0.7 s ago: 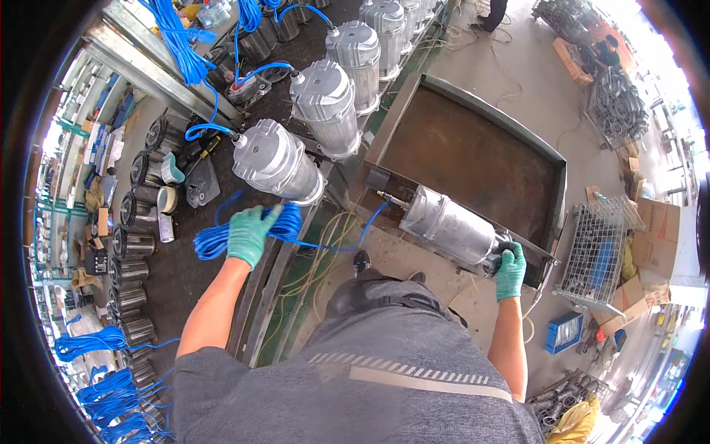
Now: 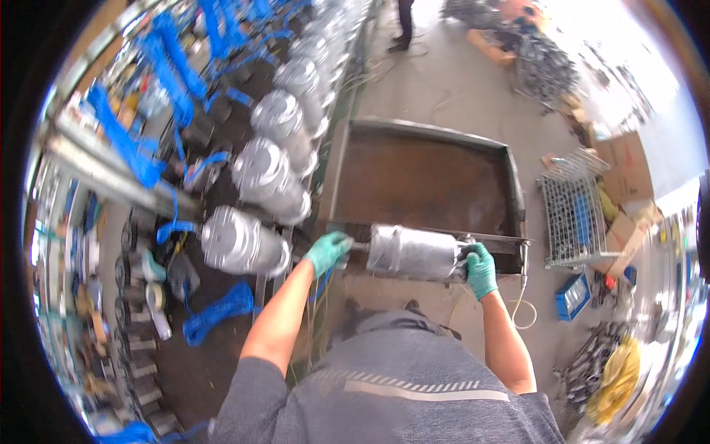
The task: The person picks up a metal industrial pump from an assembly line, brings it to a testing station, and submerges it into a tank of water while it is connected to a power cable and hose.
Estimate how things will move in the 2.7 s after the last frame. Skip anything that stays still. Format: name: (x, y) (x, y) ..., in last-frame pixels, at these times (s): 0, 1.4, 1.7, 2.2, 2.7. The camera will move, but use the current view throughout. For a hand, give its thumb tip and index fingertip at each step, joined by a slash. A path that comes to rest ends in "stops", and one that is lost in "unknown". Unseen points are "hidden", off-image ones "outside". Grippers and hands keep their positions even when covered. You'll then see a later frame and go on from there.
left hand: (353, 241)/(352, 242) (349, 235)/(347, 241) (353, 259)/(352, 239) (349, 237)/(349, 239) (346, 237)/(348, 244)

